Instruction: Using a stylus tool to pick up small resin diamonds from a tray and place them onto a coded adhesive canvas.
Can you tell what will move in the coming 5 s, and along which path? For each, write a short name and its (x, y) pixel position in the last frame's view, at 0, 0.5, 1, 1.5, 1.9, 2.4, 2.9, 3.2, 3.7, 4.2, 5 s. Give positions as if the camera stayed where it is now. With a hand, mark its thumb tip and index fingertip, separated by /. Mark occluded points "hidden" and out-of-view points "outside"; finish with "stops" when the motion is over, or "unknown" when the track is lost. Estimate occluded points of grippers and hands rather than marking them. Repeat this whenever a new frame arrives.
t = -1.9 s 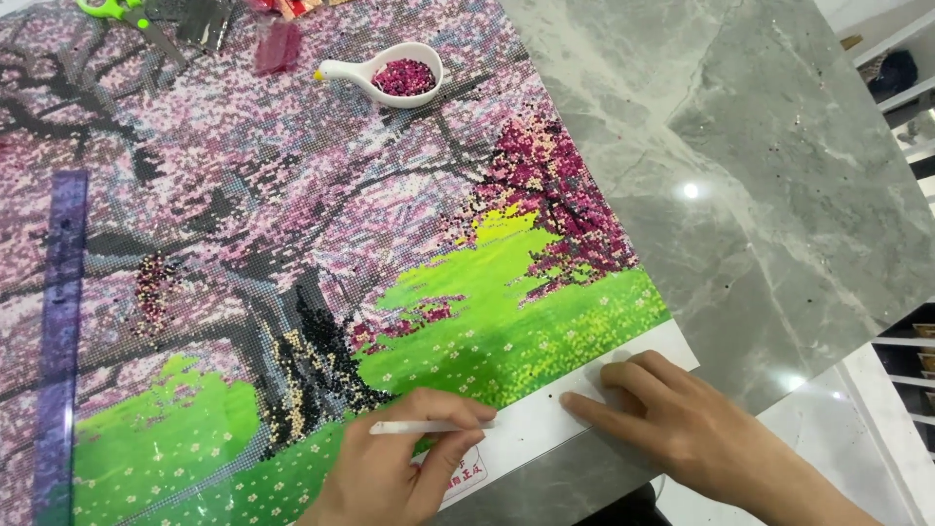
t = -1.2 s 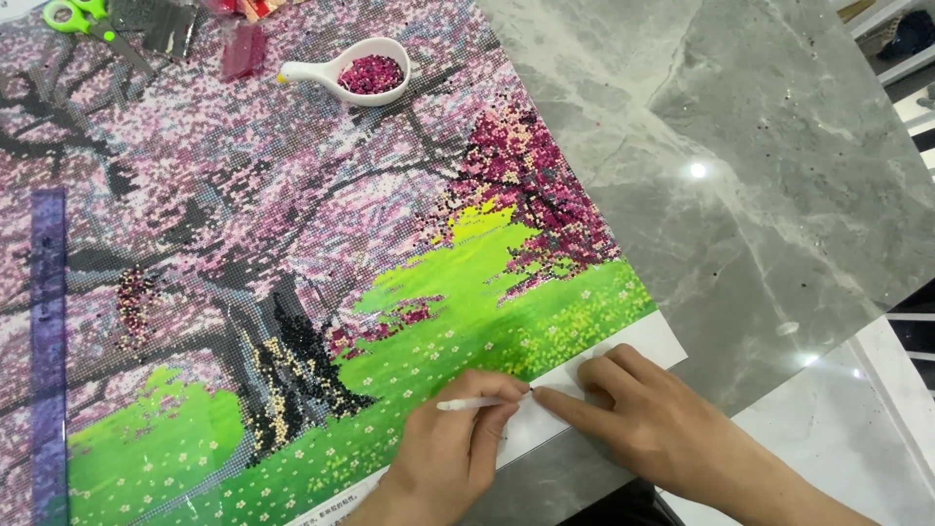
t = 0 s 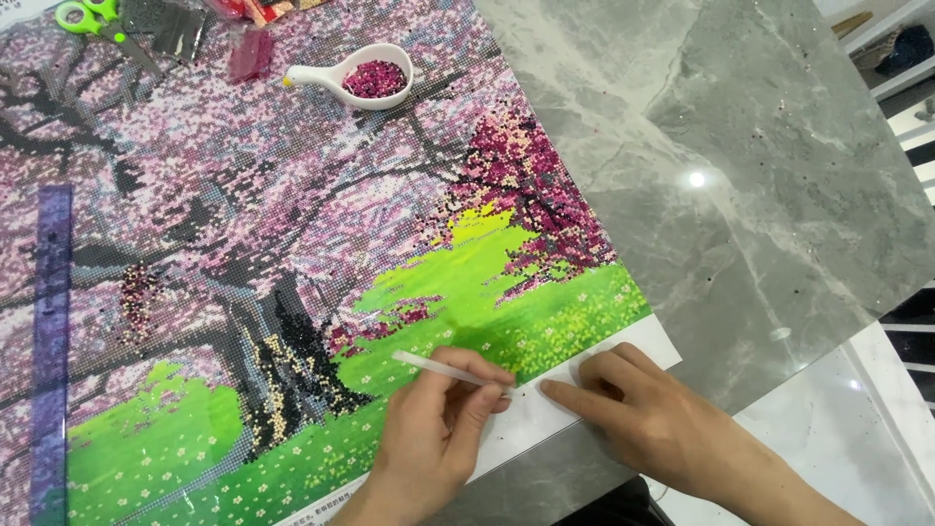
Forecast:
translucent white stylus pen: (453, 373) (238, 379) (48, 409) (50, 404) (221, 408) (227, 403) (232, 399) (234, 400) (230, 404) (240, 405) (271, 406)
left hand: (495, 390)/(495, 379) (289, 387)/(280, 373) (130, 394)/(110, 384) (129, 388)/(126, 374) (241, 407)/(235, 387) (242, 410)/(234, 394) (244, 407)/(233, 394) (246, 407)/(235, 394) (242, 406)/(232, 396) (243, 413)/(235, 402) (264, 423)/(257, 409)
right hand: (606, 398)/(550, 387) (624, 406)/(532, 373) (541, 391)/(448, 373) (373, 402)/(318, 403) (344, 411)/(315, 401) (350, 394)/(310, 390) (353, 398)/(307, 399) (355, 404)/(313, 400) (355, 400)/(308, 398) (356, 394)/(315, 399) (351, 393)/(316, 395)

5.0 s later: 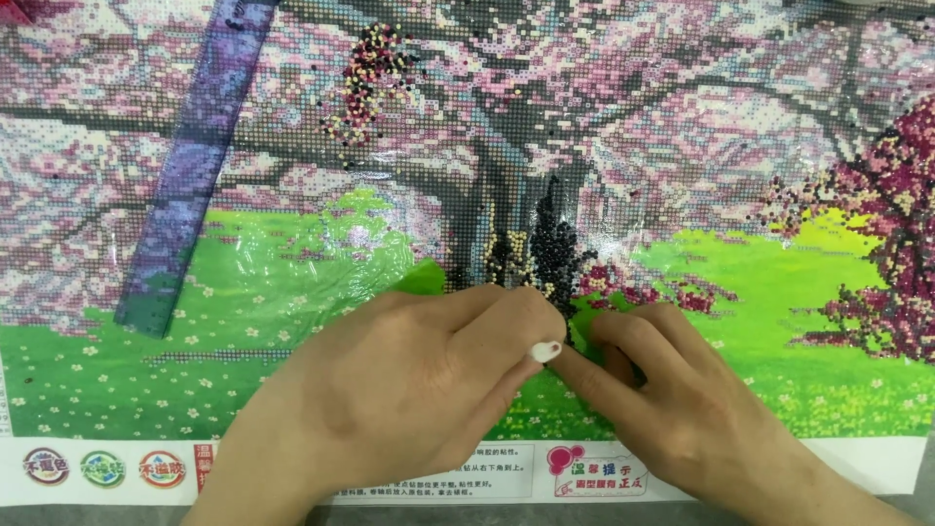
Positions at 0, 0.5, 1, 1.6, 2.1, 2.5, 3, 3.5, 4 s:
translucent white stylus pen: (545, 352) (539, 347) (536, 344) (551, 357) (551, 359) (550, 345) (514, 352) (513, 341) (511, 349)
left hand: (520, 364)/(529, 347) (517, 357)/(518, 353) (518, 356)/(515, 348) (520, 369)/(545, 342) (509, 386)/(545, 347) (526, 382)/(531, 354) (501, 358)/(515, 355) (506, 346)/(509, 348) (509, 354)/(509, 353)
right hand: (602, 365)/(555, 343) (612, 363)/(547, 355) (601, 370)/(547, 356) (600, 377)/(557, 363) (596, 370)/(556, 362) (603, 365)/(548, 354) (604, 362)/(546, 353) (605, 357)/(536, 344) (605, 359)/(539, 348)

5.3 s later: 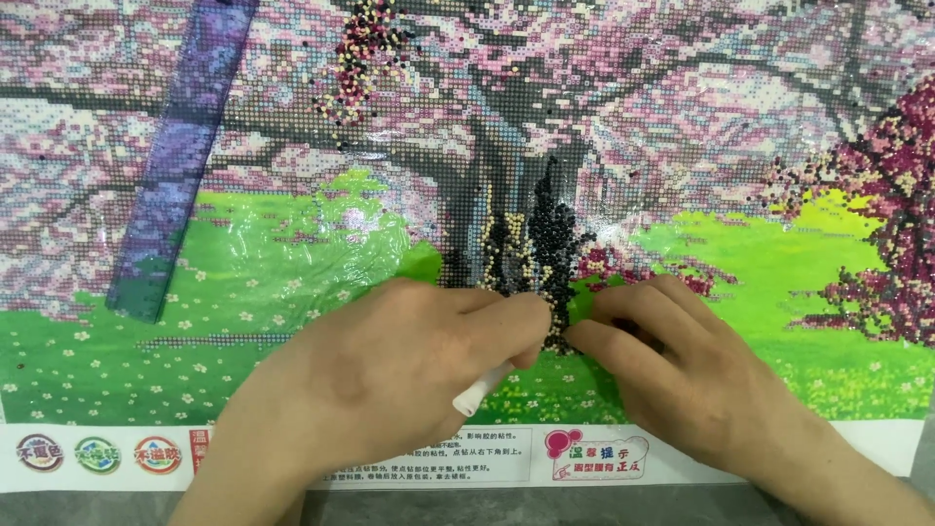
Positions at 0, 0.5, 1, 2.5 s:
translucent white stylus pen: (484, 387) (491, 385) (485, 395) (445, 411)
left hand: (442, 375)/(498, 365) (454, 375)/(503, 367) (457, 374)/(489, 372) (509, 382)/(490, 386)
right hand: (625, 329)/(574, 332) (614, 333)/(586, 334) (611, 340)/(592, 340) (595, 354)/(573, 350)

